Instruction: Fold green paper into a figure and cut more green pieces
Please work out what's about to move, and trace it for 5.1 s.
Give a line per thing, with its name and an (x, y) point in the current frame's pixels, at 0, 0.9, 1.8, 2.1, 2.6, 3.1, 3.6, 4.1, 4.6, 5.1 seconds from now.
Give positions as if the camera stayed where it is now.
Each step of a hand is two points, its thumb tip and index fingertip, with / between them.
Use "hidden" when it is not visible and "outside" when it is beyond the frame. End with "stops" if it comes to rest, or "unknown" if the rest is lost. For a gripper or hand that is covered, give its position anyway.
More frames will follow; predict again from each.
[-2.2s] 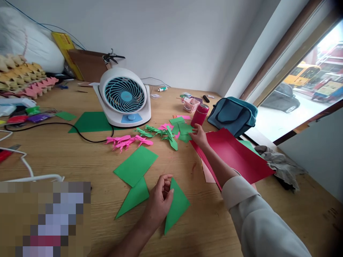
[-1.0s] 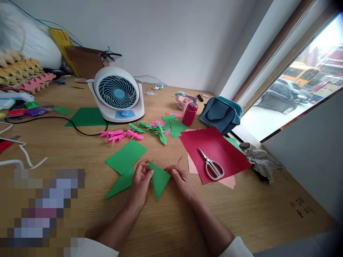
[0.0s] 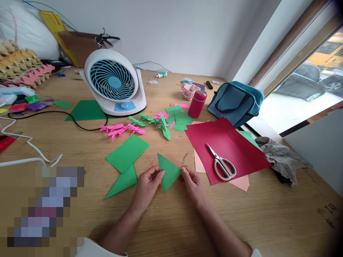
green paper triangle: (168, 172) (167, 172) (169, 167) (170, 167) (174, 180) (174, 184) (177, 184) (175, 184) (173, 185) (178, 186)
left hand: (165, 170)/(162, 178) (162, 169)/(159, 164) (170, 177)/(166, 162) (168, 175)/(169, 170) (162, 181)/(168, 178) (168, 182)/(174, 178) (172, 187)/(175, 184) (173, 188)/(174, 188) (173, 187)/(174, 187) (175, 190)/(176, 190)
right hand: (183, 168)/(181, 181) (177, 172)/(177, 177) (181, 170)/(180, 179) (180, 170)/(181, 162) (183, 173)/(181, 170) (184, 182)/(180, 179) (184, 185)/(179, 183) (182, 186)/(179, 187) (184, 185)/(181, 186) (183, 183)/(183, 186)

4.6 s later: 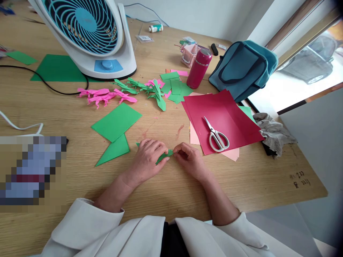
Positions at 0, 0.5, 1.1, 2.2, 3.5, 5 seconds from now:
green paper triangle: (165, 155) (170, 156) (172, 156) (168, 157) (172, 159) (169, 155)
right hand: (177, 154)/(174, 155) (176, 153)/(175, 156) (177, 155)/(179, 160) (178, 152)/(177, 149) (182, 157)/(180, 161) (179, 155)/(177, 149)

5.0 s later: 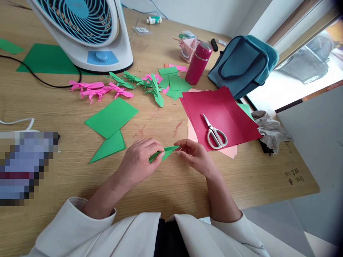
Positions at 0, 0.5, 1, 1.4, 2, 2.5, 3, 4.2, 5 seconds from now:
right hand: (176, 152)/(174, 147) (175, 150)/(175, 149) (176, 146)/(175, 147) (176, 146)/(177, 148) (176, 145)/(177, 148) (177, 145)/(177, 147) (179, 143)/(180, 147) (174, 147)/(177, 147) (176, 145)/(179, 149)

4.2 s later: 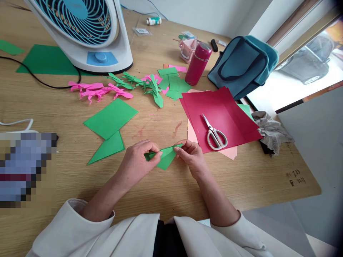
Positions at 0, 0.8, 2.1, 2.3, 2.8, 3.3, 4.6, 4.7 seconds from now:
green paper triangle: (166, 156) (166, 156) (164, 159) (164, 158) (165, 162) (165, 162) (163, 167) (162, 168)
right hand: (173, 148)/(176, 148) (175, 146)/(178, 150) (173, 152)/(175, 155) (173, 153)/(174, 156) (172, 156)/(173, 159) (172, 156)/(173, 159) (169, 160)/(169, 164) (168, 160)/(169, 163)

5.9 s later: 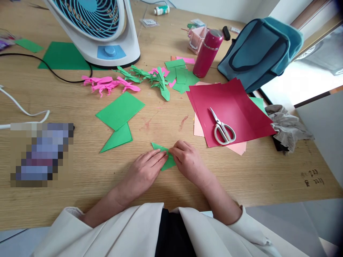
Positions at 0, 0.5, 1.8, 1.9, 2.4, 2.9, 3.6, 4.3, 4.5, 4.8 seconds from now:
left hand: (160, 164)/(169, 158) (163, 169)/(170, 157) (169, 179)/(170, 158) (169, 179)/(170, 158) (179, 181)/(177, 157) (183, 183)/(182, 156) (180, 183)/(175, 155) (176, 176)/(171, 153) (170, 157)/(168, 149) (168, 156)/(169, 152)
right hand: (173, 152)/(169, 155) (177, 159)/(169, 156) (170, 177)/(178, 155) (175, 176)/(183, 155) (179, 175)/(187, 156) (181, 174)/(186, 156) (180, 174)/(183, 156) (180, 174)/(183, 156) (184, 171)/(186, 154) (189, 168)/(188, 152)

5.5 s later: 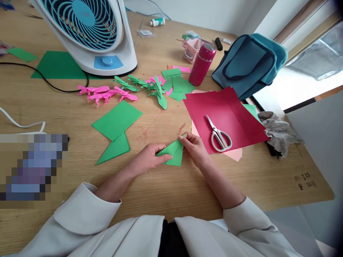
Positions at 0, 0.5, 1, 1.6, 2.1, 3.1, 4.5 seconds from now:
green paper triangle: (174, 152) (173, 147) (169, 146) (166, 144) (163, 147) (162, 153) (175, 137)
left hand: (174, 157)/(167, 160) (171, 151)/(164, 145) (167, 146)/(161, 141) (167, 146)/(160, 150) (166, 145)/(159, 148) (160, 138)/(156, 141) (108, 154)/(112, 152)
right hand: (178, 136)/(184, 144) (186, 135)/(187, 141) (174, 148)/(180, 152) (172, 150)/(177, 155) (170, 153)/(177, 158) (170, 156)/(177, 161) (186, 141)/(182, 135)

